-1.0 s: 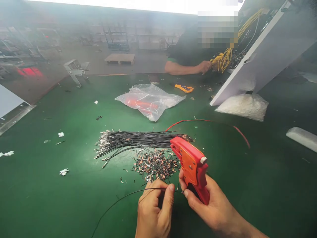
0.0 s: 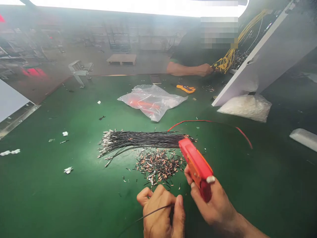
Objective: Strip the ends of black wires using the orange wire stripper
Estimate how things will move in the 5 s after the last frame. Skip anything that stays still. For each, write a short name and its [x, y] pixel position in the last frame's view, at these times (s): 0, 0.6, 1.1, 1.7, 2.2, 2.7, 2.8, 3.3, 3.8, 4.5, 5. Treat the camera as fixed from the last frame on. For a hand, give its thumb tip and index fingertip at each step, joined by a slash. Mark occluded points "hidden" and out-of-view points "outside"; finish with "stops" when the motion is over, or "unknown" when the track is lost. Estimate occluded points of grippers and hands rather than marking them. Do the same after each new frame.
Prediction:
orange and red wire stripper: [197, 167] [200, 164] [195, 166] [196, 173] [196, 174] [194, 172] [194, 172] [196, 165] [194, 176] [202, 161] [202, 169]
black wire: [154, 212] [148, 197] [151, 207] [150, 203] [147, 204] [158, 211] [159, 217] [157, 210] [155, 202] [154, 210] hidden
left hand: [171, 196]/[177, 212] [169, 189]/[176, 203] [171, 192]/[178, 209] [170, 192]/[176, 210] [168, 193]/[175, 212] [171, 193]/[178, 212] [173, 194]/[178, 214] [178, 201]/[182, 225] [173, 191]/[176, 210] [169, 189]/[176, 200] unknown
right hand: [187, 184]/[186, 177] [186, 186]/[182, 179] [187, 188]/[181, 179] [188, 195]/[188, 194] [187, 198]/[185, 194] [189, 195]/[191, 192] [191, 196]/[191, 192] [190, 187]/[187, 178] [189, 194]/[189, 198] [194, 194]/[187, 185] [200, 209]/[180, 191]

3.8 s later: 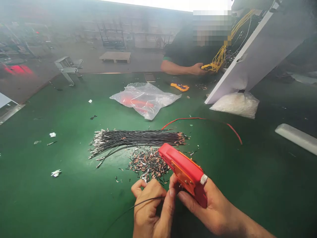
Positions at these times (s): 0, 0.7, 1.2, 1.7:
orange and red wire stripper: [186, 173] [193, 158] [193, 166] [189, 168]
black wire: [146, 201] [145, 210] hidden hidden
left hand: [165, 189]/[168, 208] [160, 188]/[167, 198] unknown
right hand: [180, 192]/[180, 195] [185, 191]/[178, 183] [191, 206]/[171, 188] [193, 223]/[163, 188]

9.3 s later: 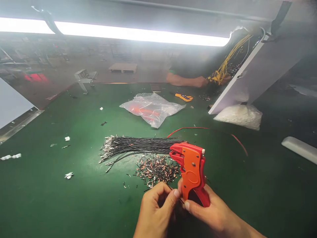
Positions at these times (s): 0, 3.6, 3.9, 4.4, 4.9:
orange and red wire stripper: [192, 171] [191, 199] [188, 198] [188, 194] [185, 196]
black wire: [169, 187] [125, 167] [126, 167] [127, 169] [129, 170]
left hand: [183, 188]/[178, 206] [140, 169]/[137, 190] [142, 167]/[144, 184] [148, 168]/[140, 190] [151, 168]/[145, 193]
right hand: [183, 202]/[182, 201] [173, 237]/[164, 232] outside/[164, 223] [184, 206]/[166, 220] outside/[167, 235]

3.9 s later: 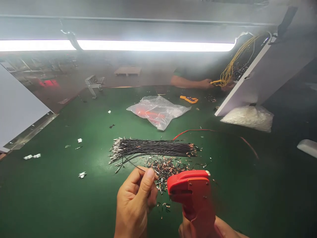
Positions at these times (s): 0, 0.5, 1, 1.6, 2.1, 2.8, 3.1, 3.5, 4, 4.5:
orange and red wire stripper: [196, 200] [196, 196] [193, 198] [191, 199] [191, 201] [193, 198] [195, 193] [197, 184] [222, 163] [210, 172]
black wire: [137, 167] [139, 169] [140, 170] [142, 170] [140, 173] [140, 172] [141, 170] [127, 169] [137, 191] [145, 209]
left hand: [153, 168]/[154, 184] [158, 169]/[151, 190] [161, 169]/[156, 193] [156, 167]/[158, 193] [157, 174]/[151, 199] [157, 173]/[149, 198] [159, 170]/[153, 198] [144, 167]/[145, 187] [182, 195]/[187, 198] [183, 199]/[188, 204]
right hand: outside/[173, 224] [192, 207]/[174, 221] outside/[176, 235] [190, 221]/[171, 225] outside/[175, 232] outside/[187, 237] outside/[182, 233] [206, 229]/[182, 221] [202, 183]/[200, 175] [194, 193]/[191, 194]

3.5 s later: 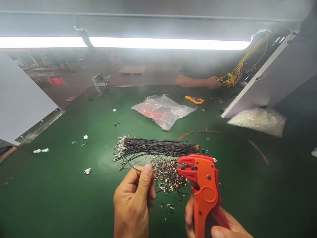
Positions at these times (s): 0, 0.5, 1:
orange and red wire stripper: [205, 187] [232, 166] [219, 175]
black wire: [134, 167] [144, 191] [151, 209]
left hand: [152, 166]/[152, 187] [189, 197]/[195, 201] [190, 202]/[195, 207]
right hand: [216, 235]/[190, 225] [211, 186]/[208, 178] [202, 196]/[198, 197]

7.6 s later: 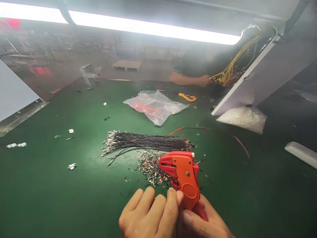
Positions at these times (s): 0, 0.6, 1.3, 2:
orange and red wire stripper: [186, 180] [195, 170] [201, 167] [199, 165]
black wire: hidden [136, 185] [130, 179] [134, 181]
left hand: [173, 192]/[174, 195] [167, 176]/[167, 193] [182, 185]/[176, 206] [182, 190]/[180, 203]
right hand: [185, 216]/[179, 219] [196, 197]/[179, 196] [186, 195]/[182, 194] [186, 189]/[183, 189]

